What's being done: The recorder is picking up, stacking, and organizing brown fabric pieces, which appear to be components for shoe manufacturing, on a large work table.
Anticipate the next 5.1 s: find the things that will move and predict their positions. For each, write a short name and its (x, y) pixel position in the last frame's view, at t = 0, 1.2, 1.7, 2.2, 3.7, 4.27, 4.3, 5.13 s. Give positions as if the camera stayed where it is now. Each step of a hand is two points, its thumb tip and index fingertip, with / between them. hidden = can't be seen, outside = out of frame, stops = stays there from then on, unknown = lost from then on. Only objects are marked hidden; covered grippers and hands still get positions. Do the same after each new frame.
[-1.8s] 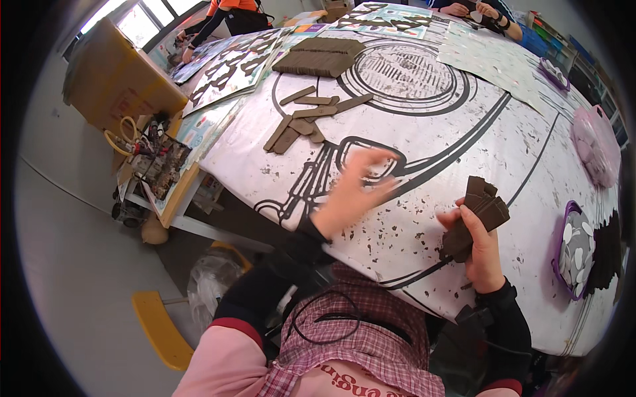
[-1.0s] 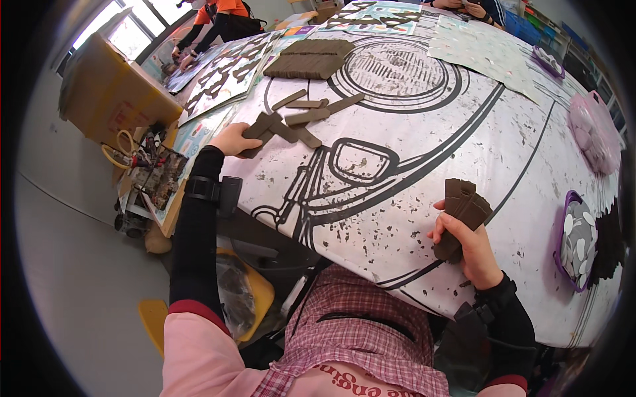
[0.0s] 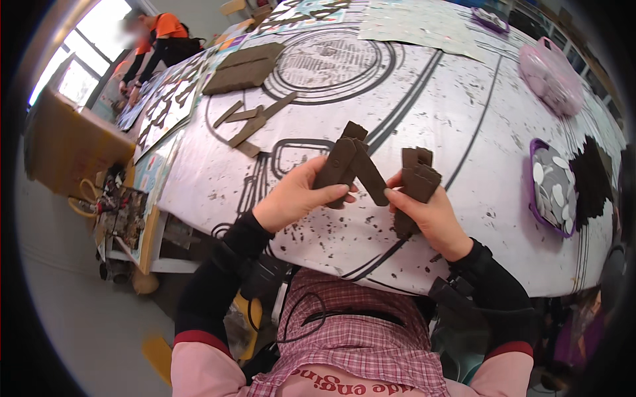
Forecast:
thick stack of brown fabric strips: (416, 189) (429, 189) (425, 183) (431, 180) (413, 187) (408, 181) stops
small bunch of brown fabric strips: (346, 166) (395, 176) (392, 166) (401, 149) hidden hidden hidden hidden
small bunch of brown fabric strips: (247, 132) (247, 132) (247, 132) (247, 132) (256, 134) (246, 159) (245, 159) (244, 165)
left hand: (345, 188)/(350, 169) (391, 198)/(391, 184) (378, 175)/(384, 165) (395, 168)/(391, 145) (248, 158)/(243, 140) (236, 175)/(230, 159) (236, 176)/(230, 160) (231, 126)/(238, 114)
right hand: (390, 194)/(390, 185) (417, 182)/(422, 168) (425, 191)/(424, 172) (413, 173)/(409, 175) (391, 188)/(393, 168) (388, 182)/(388, 166) stops

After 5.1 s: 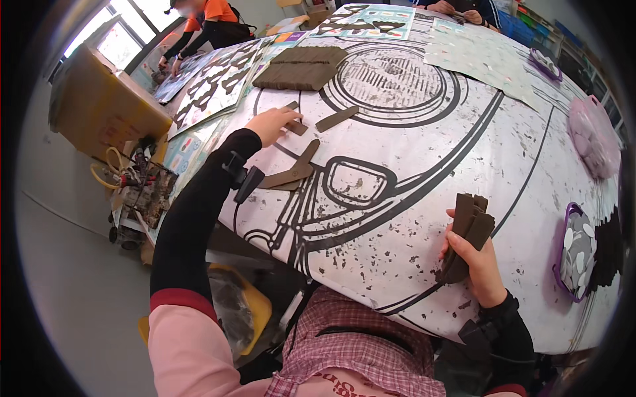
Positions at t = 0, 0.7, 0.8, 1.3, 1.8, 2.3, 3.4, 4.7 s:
thick stack of brown fabric strips: (467, 236) (475, 245) (474, 246) (471, 245) (464, 240) (460, 250) (465, 237) (471, 259)
small bunch of brown fabric strips: (292, 175) (292, 175) (301, 179) (290, 180) (290, 180) (290, 180) (290, 180) (273, 172)
single brown fabric strip: (289, 106) (289, 106) (289, 106) (289, 106) (289, 106) (289, 106) (268, 121) hidden
left hand: (285, 128)/(295, 118) (294, 160)/(285, 149) (309, 163)/(299, 151) (283, 151)/(283, 140) (316, 121)/(320, 107) (311, 135)/(316, 115) (255, 130)/(254, 119) (267, 185)/(264, 170)
right hand: (453, 235)/(450, 214) (461, 244)/(458, 221) (460, 244)/(457, 223) (455, 249)/(451, 225) (450, 245)/(447, 225) (446, 250)/(445, 239) (451, 240)/(448, 218) (457, 263)/(452, 238)

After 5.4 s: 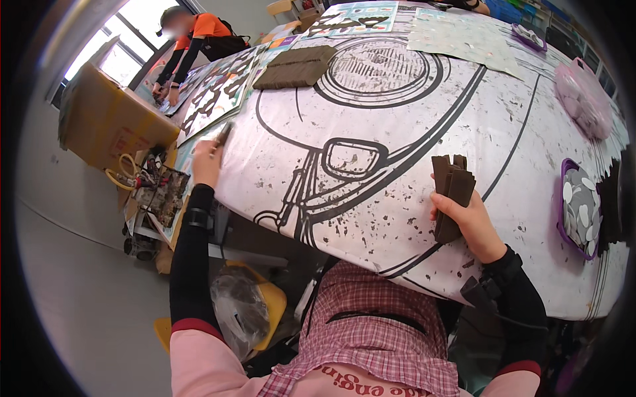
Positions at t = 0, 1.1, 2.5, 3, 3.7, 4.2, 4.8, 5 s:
thick stack of brown fabric strips: (452, 197) hidden (450, 190) (458, 193) (466, 184) (466, 223) (461, 222) (457, 221)
small bunch of brown fabric strips: (223, 136) (198, 157) (289, 151) (431, 191) hidden hidden hidden hidden
left hand: (221, 151)/(221, 140) (207, 169)/(201, 168) (296, 153)/(291, 139) (437, 201)/(441, 176) (448, 229)/(493, 237) (452, 218)/(494, 210) (448, 225)/(472, 196) (448, 236)/(466, 199)

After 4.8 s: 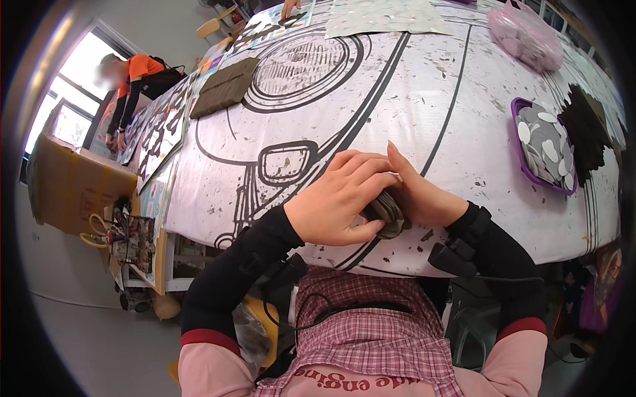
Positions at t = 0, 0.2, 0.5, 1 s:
thick stack of brown fabric strips: (388, 211) (384, 211) (383, 213) (368, 173)
left hand: (374, 218)/(392, 181) (378, 230)/(387, 185) (375, 238)/(390, 184) (356, 195)/(365, 159)

